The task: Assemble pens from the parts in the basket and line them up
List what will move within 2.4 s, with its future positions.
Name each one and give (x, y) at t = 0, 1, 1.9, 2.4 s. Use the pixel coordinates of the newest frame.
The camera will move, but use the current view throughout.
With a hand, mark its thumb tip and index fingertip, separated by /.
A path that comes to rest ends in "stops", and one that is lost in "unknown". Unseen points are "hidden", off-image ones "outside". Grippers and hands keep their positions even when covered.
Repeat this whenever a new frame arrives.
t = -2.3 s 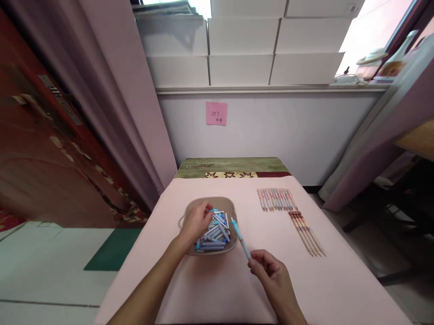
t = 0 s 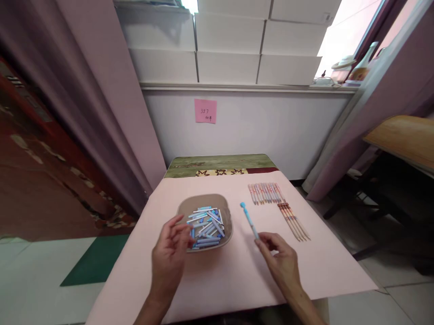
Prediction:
light blue pen: (251, 224) (284, 218) stops
small blue pen topper: (243, 205) (277, 205) stops
left hand: (189, 229)/(182, 216) (164, 250)/(156, 244) (156, 246)/(150, 243) (156, 247)/(151, 244)
right hand: (260, 242)/(259, 239) (291, 229)/(290, 228) (274, 230)/(275, 231) (267, 234)/(269, 236)

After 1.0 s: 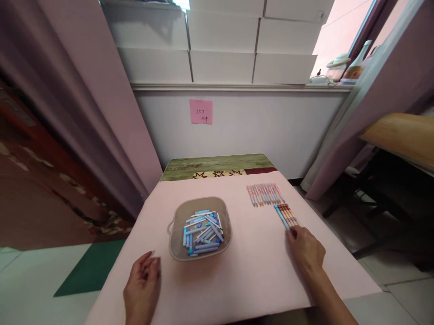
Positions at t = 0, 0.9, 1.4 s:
left hand: (159, 260)/(151, 253) (150, 256)/(144, 253) (150, 258)/(146, 254)
right hand: (291, 231)/(290, 230) (274, 234)/(275, 235) (267, 238)/(269, 240)

